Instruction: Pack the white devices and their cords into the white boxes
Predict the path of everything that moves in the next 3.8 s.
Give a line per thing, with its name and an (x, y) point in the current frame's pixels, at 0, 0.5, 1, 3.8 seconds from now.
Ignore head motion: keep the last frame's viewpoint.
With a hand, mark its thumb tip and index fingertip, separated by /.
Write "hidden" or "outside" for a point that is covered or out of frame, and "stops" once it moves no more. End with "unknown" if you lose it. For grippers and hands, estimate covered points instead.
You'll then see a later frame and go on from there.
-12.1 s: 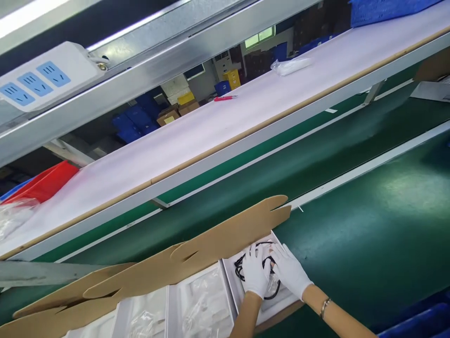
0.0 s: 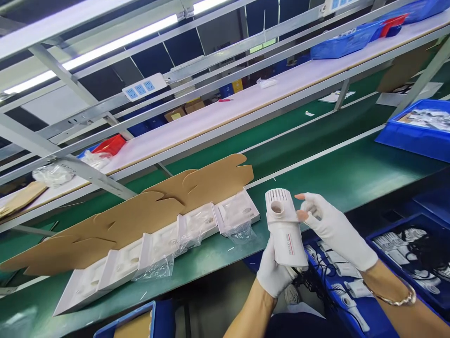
white device with black cord: (285, 228) (289, 239) (247, 246) (227, 200)
clear plastic bag: (241, 233) (241, 233) (243, 222) (247, 230)
left hand: (275, 230)/(296, 237) (254, 245)/(262, 255) (232, 217)/(234, 220) (237, 217)/(245, 212)
right hand: (294, 209)/(294, 199) (295, 236)/(283, 241) (243, 247)/(239, 231) (219, 212)/(234, 184)

